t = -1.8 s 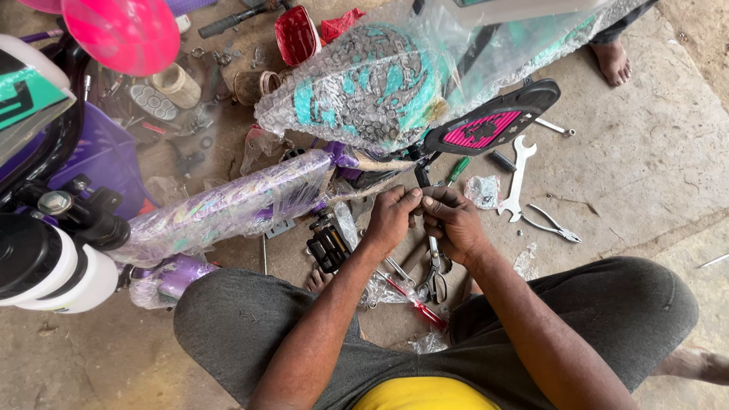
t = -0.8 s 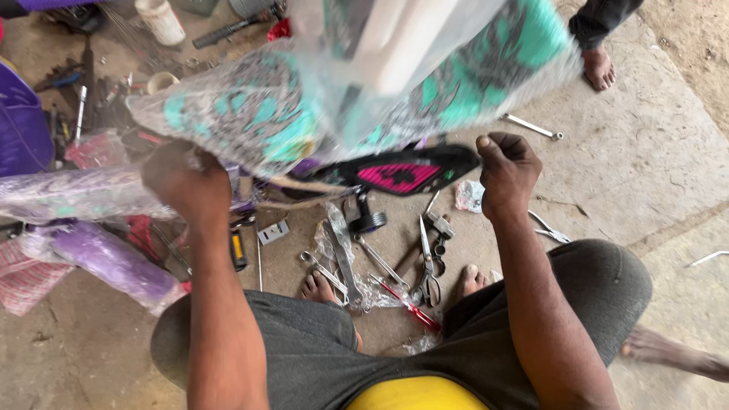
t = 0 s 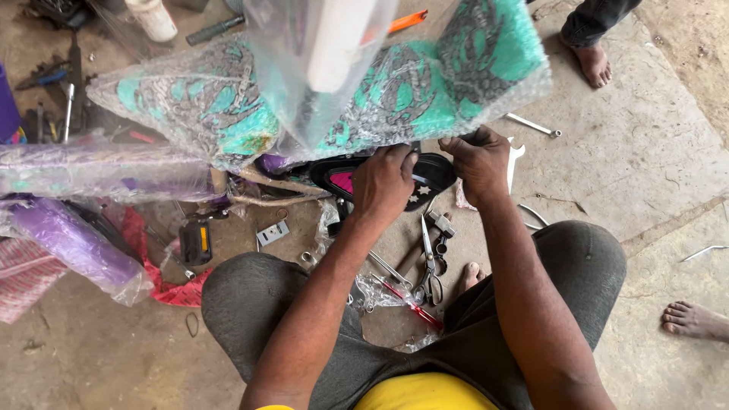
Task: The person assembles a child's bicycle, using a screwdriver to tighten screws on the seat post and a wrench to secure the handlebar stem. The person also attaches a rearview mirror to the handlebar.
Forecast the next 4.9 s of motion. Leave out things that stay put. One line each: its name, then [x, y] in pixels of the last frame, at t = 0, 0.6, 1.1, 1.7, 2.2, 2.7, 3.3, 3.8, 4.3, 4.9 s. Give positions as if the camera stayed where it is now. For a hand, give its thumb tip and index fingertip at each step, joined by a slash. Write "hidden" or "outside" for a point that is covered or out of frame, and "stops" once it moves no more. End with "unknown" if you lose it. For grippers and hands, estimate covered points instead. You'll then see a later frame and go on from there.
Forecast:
plastic-wrapped purple and teal child's bicycle: [273, 137] [272, 141] [271, 144] [274, 144] [272, 140] [275, 149] [274, 147] [273, 137] [292, 125] [292, 125]
left hand: [414, 157]/[408, 150] [410, 158]/[406, 146] [407, 161]/[407, 144] [409, 158]/[408, 138] [413, 149]/[406, 145] [422, 152]/[412, 155] [417, 147]/[411, 143] [413, 147]/[404, 141] [399, 156]/[391, 150] [403, 152]/[397, 147]
right hand: [445, 136]/[458, 143] [425, 151]/[420, 145] [425, 154]/[423, 149] [420, 147]/[423, 148] [442, 148]/[432, 128] [425, 118]/[428, 122] [420, 138]/[417, 125] [419, 142]/[416, 120] [403, 147]/[396, 136] [400, 159]/[392, 143]

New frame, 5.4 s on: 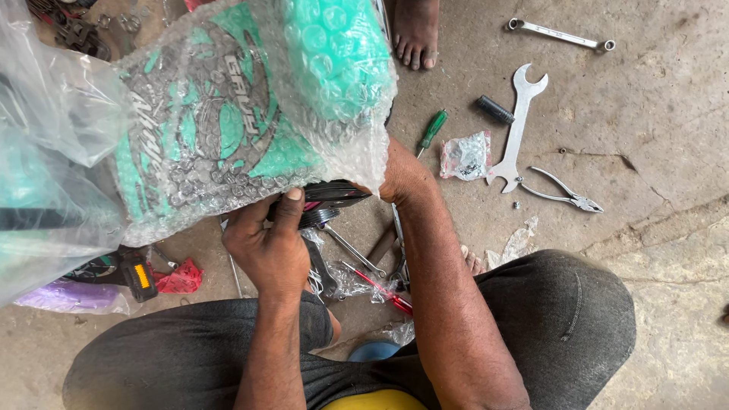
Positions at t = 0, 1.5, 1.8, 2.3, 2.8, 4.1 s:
right hand: [337, 176]/[330, 138] [318, 166]/[311, 146] [319, 158]/[312, 139] [317, 159]/[311, 126] [319, 170]/[318, 132] [319, 169]/[317, 132]

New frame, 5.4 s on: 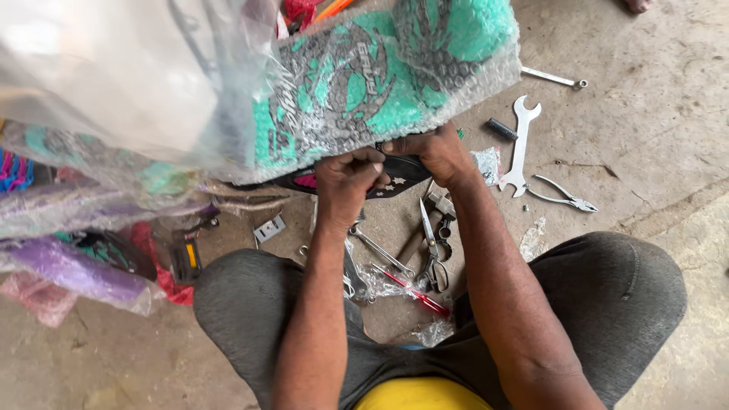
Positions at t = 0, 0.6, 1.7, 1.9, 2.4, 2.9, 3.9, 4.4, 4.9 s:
plastic-wrapped purple and teal child's bicycle: [245, 142] [223, 148] [221, 164] [227, 165] [231, 156] [235, 157] [238, 153] stops
red screwdriver: [417, 295] [417, 295] [408, 282] [406, 270] [404, 230] [383, 228] [385, 217] [401, 221] [393, 226]
left hand: [377, 161]/[380, 155] [374, 147]/[378, 145] [378, 138]/[374, 146] [383, 138]/[378, 145] [383, 134]/[376, 143] [383, 140]/[382, 137] [394, 145]/[387, 141] [388, 136]/[386, 139] [391, 132]/[384, 138]
right hand: [389, 149]/[396, 114] [380, 134]/[398, 139] [413, 298]/[426, 291] [417, 278]/[427, 273] [418, 274]/[431, 250] [407, 275]/[426, 246] [414, 264]/[407, 250] [436, 244]/[441, 243] [418, 251]/[404, 254]

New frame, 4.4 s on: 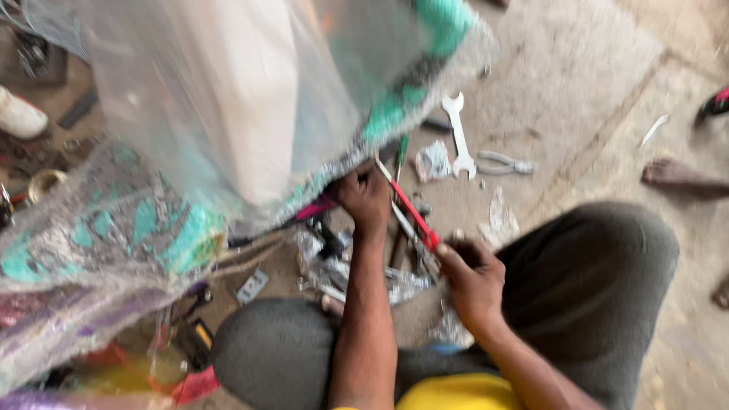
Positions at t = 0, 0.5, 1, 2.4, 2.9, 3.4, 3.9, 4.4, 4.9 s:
right hand: [452, 243]/[453, 241] [445, 254]/[430, 262] [427, 262]/[441, 233] [433, 258]/[439, 235] [438, 257]/[422, 247] [429, 257]/[446, 226] [451, 243]/[453, 232] [442, 250]/[417, 251] [430, 250]/[446, 223]

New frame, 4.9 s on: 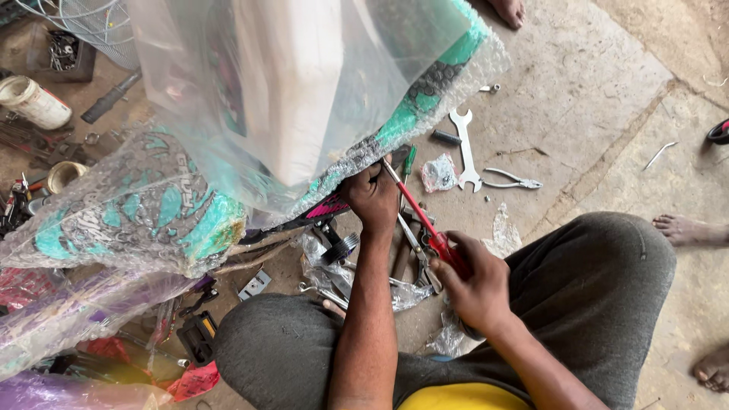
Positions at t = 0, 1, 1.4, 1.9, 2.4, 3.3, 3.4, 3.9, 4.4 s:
plastic-wrapped purple and teal child's bicycle: [251, 211] [250, 212] [247, 200] [253, 202] [252, 204] [251, 205] [252, 203] [253, 202] [248, 194]
red screwdriver: [433, 232] [434, 234] [430, 221] [429, 228] [435, 227] [429, 225] [428, 229] [419, 226] [401, 304]
right hand: [439, 257]/[456, 232] [448, 259]/[440, 245] [450, 239]/[453, 228] [434, 262]/[426, 240] [446, 243]/[456, 225] [440, 247]/[451, 225] [438, 251]/[426, 244] [435, 256]/[430, 235] [440, 216]/[432, 214]

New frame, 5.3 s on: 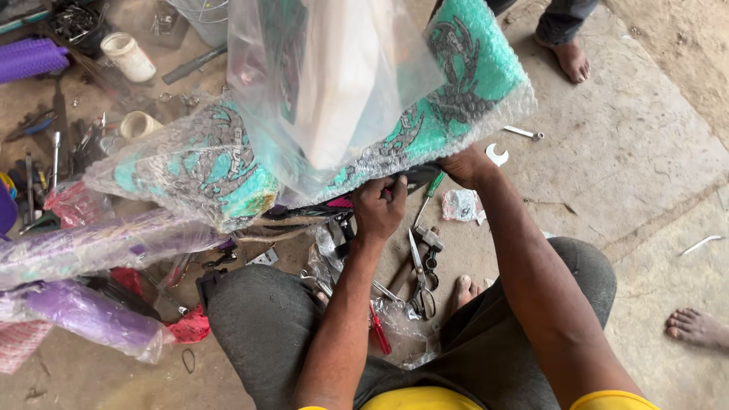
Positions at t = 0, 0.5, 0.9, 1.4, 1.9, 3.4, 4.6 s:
right hand: [423, 156]/[417, 152] [421, 132]/[405, 130] [432, 129]/[412, 128] [429, 132]/[410, 130] [420, 137]/[407, 135] [419, 154]/[408, 147] [415, 152]/[407, 145]

